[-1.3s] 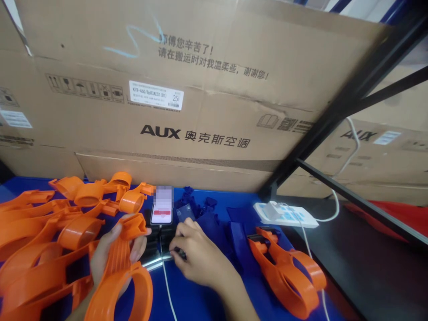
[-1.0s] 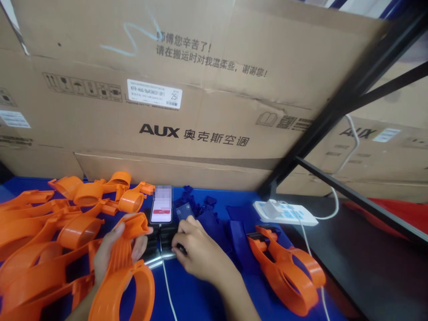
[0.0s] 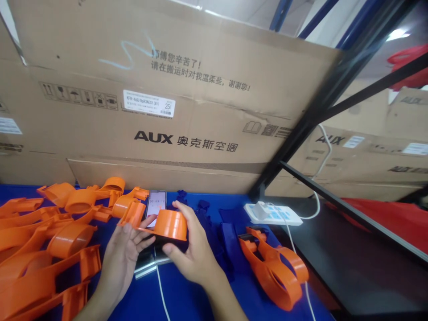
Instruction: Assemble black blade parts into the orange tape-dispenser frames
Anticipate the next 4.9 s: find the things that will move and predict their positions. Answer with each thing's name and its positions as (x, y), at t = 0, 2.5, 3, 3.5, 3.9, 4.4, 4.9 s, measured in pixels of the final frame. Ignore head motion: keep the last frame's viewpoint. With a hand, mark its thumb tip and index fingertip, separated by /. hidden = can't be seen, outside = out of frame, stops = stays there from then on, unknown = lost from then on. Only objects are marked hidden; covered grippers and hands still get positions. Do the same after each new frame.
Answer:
orange tape-dispenser frame: (159, 225) (222, 197) stops
orange tape-dispenser frame: (272, 275) hidden (250, 272) (256, 269) (248, 260) (148, 281) (144, 271)
left hand: (131, 219)/(139, 217) (155, 239)/(161, 243) (156, 242)/(161, 246) (157, 242)/(162, 245) (158, 240)/(162, 244) (146, 230)/(156, 222) (147, 223)/(153, 221)

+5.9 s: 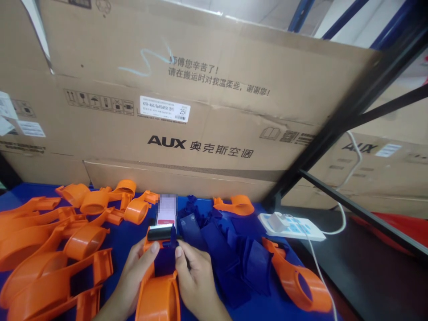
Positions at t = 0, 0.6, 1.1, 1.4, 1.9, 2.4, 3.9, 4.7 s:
orange tape-dispenser frame: (157, 287) (137, 291) (141, 293) (153, 293) (165, 293) (160, 294) (160, 302) (147, 301)
black roller: (160, 234) (144, 230) (150, 233) (158, 235) (168, 240) (163, 244) (166, 248) (159, 242)
serrated metal blade: (160, 226) (147, 222) (152, 226) (159, 228) (168, 233) (163, 237) (166, 240) (159, 236)
flat blue plastic plate: (166, 259) (184, 260) (231, 233) (226, 233) hidden hidden hidden hidden
small blue side cap: (173, 236) (156, 234) (163, 238) (172, 238) (183, 243) (177, 245) (180, 249) (226, 223)
left hand: (160, 237)/(165, 233) (138, 234)/(150, 227) (144, 235)/(155, 242) (157, 242)/(162, 248) (166, 248)/(163, 260) (165, 243)/(159, 264) (168, 247)/(167, 263) (157, 239)/(171, 252)
right hand: (177, 245)/(168, 258) (173, 245)/(169, 257) (224, 223)/(222, 213) (220, 224)/(215, 218) (180, 255)/(180, 230) (178, 259)/(178, 231) (182, 262)/(179, 231) (227, 219)/(228, 211)

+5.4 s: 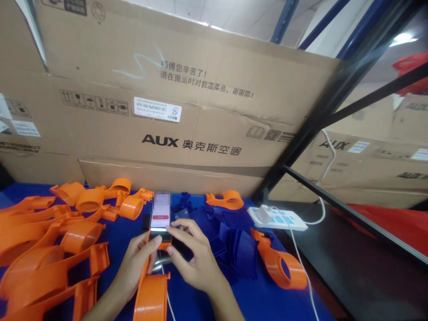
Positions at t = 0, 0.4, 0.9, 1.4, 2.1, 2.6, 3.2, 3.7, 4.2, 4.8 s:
orange tape-dispenser frame: (150, 287) (145, 281) (124, 276) (131, 276) (150, 292) (123, 282) (128, 281) (150, 253) (159, 233) (317, 253)
black roller: (160, 237) (175, 230) (172, 244) (162, 241) (165, 239) (167, 238) (167, 238) hidden hidden hidden
serrated metal blade: (158, 229) (155, 225) (130, 218) (129, 218) (167, 237) (186, 232) (166, 258) hidden hidden hidden
left hand: (161, 234)/(162, 246) (152, 227)/(162, 244) (120, 221)/(129, 214) (126, 222)/(144, 224) (168, 240)/(170, 249) (124, 222)/(147, 230) (126, 221)/(147, 229) (123, 222)/(147, 217) (154, 234)/(148, 212) (150, 235)/(163, 232)
right hand: (173, 246)/(168, 227) (183, 234)/(177, 224) (170, 246)/(164, 238) (161, 240)/(157, 232) (170, 236)/(169, 239) (191, 233)/(190, 237) (178, 250)/(173, 250) (162, 301)/(161, 237) (171, 269)/(177, 224) (309, 254)/(332, 244)

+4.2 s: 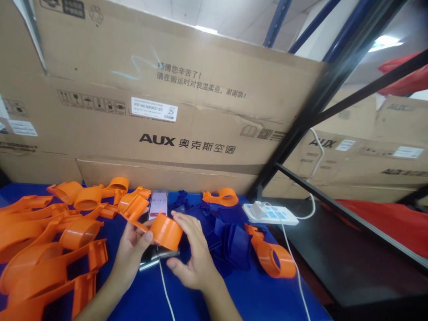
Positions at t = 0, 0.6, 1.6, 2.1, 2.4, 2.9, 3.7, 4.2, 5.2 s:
orange tape-dispenser frame: (156, 227) (301, 242) (313, 276) (297, 275) (299, 277) (279, 267) (257, 249) stops
orange tape-dispenser frame: (271, 254) (271, 254) (271, 254) (267, 250) (268, 247) (266, 240) (198, 233) (175, 233) (155, 254)
flat blue plastic plate: hidden hidden hidden hidden hidden hidden (201, 217) (172, 214) (163, 230)
black roller: hidden hidden hidden hidden hidden (261, 216) (203, 199) (171, 195) (160, 209)
left hand: (151, 229)/(146, 209) (148, 230)/(160, 227) (148, 232)/(160, 232) (284, 280)/(276, 256) (276, 259)/(286, 261) (269, 250)/(282, 257) (192, 257)/(205, 264) (161, 209)/(159, 200) (158, 210)/(158, 199)
right hand: (168, 260)/(174, 218) (296, 242)/(317, 234) (311, 262)/(330, 265) (286, 262)/(301, 263) (289, 264)/(300, 263) (275, 259)/(277, 247) (212, 215)/(214, 200) (177, 205)/(179, 199) (170, 219)/(160, 216)

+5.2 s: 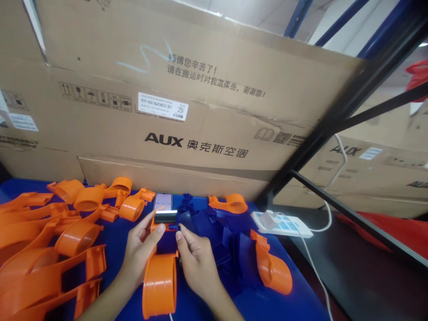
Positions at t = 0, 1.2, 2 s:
flat blue plastic plate: (168, 243) (217, 226) hidden
black roller: (165, 218) (172, 228) (169, 226)
left hand: (163, 220)/(163, 205) (173, 231)/(172, 219) (171, 228)/(170, 222)
right hand: (177, 231)/(164, 225) (216, 219)/(210, 209) (180, 240)/(181, 215)

